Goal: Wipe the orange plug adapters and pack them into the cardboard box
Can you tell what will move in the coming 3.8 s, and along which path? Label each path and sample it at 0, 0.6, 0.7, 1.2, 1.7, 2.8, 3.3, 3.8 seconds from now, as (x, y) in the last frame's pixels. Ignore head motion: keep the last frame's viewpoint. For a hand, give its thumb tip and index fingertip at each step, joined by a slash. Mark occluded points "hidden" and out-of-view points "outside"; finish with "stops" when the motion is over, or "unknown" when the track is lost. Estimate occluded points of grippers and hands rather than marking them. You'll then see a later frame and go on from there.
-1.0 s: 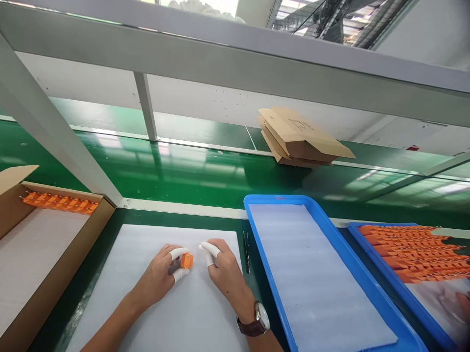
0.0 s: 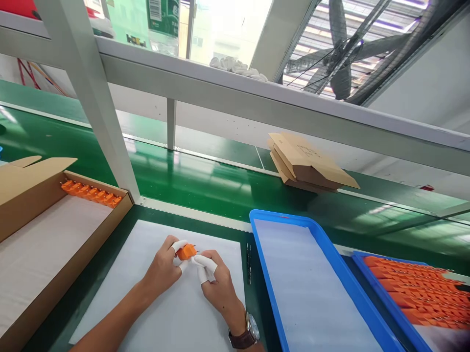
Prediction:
orange plug adapter: (187, 252) (186, 251) (189, 250) (195, 259) (193, 254) (195, 253) (196, 256) (190, 250)
left hand: (185, 254)/(190, 243) (188, 256)/(191, 244) (190, 256)/(193, 243) (192, 263)/(202, 250) (191, 265)/(196, 242) (195, 259)/(193, 234) (194, 265)/(193, 236) (189, 257)/(193, 240)
right hand: (202, 268)/(194, 257) (205, 267)/(196, 258) (207, 265)/(199, 257) (220, 261)/(210, 250) (220, 259)/(214, 243) (219, 262)/(215, 249) (219, 265)/(208, 253) (231, 259)/(220, 247)

